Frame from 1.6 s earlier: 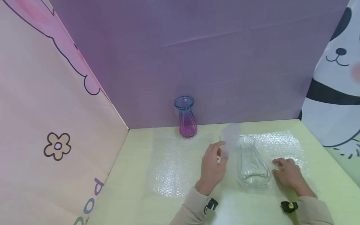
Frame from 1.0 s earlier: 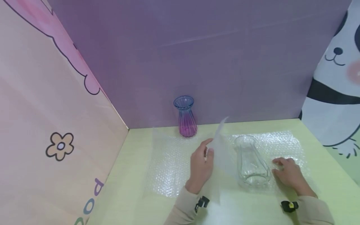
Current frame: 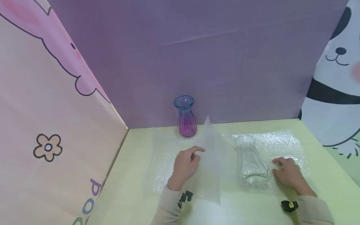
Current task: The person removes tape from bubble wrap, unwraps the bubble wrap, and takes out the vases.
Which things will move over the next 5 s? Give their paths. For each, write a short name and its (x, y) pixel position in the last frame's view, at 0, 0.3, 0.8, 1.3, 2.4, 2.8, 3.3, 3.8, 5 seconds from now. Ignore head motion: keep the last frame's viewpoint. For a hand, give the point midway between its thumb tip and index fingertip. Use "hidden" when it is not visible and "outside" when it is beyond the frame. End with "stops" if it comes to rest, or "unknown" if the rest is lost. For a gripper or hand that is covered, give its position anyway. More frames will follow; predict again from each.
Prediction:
left hand: (202, 153) (198, 156) (193, 158) (192, 162) (212, 164) (213, 166) (213, 169) stops
right hand: (274, 164) (274, 164) (274, 165) (274, 165) (274, 165) (274, 165) (275, 167) (273, 161) (253, 155)

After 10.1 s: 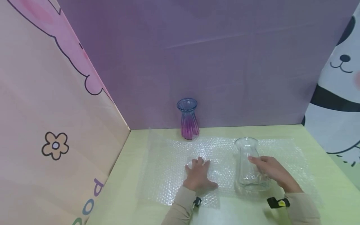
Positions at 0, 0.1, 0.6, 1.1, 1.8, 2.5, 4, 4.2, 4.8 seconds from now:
clear glass vase: (250, 165) (250, 165) (250, 163) (249, 160) (246, 156) (246, 156) (244, 152) stops
right hand: (255, 158) (254, 157) (254, 156) (252, 156) (251, 154) (252, 152) (250, 150) stops

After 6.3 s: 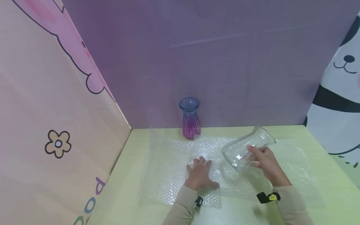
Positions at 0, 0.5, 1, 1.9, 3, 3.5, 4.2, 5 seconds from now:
clear glass vase: (247, 148) (247, 146) (248, 145) (248, 141) (248, 138) (246, 138) (244, 137) (241, 135)
right hand: (250, 147) (249, 146) (249, 146) (249, 141) (247, 138) (247, 137) (244, 136) (242, 133)

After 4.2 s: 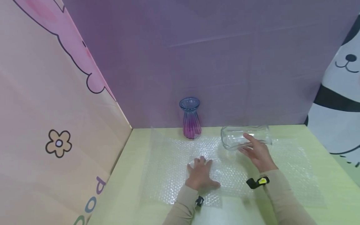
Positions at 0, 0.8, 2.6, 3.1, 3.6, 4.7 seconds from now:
clear glass vase: (245, 137) (242, 135) (247, 132) (246, 134) (244, 133) (239, 127)
right hand: (245, 136) (243, 133) (242, 131) (237, 133) (244, 132) (240, 127)

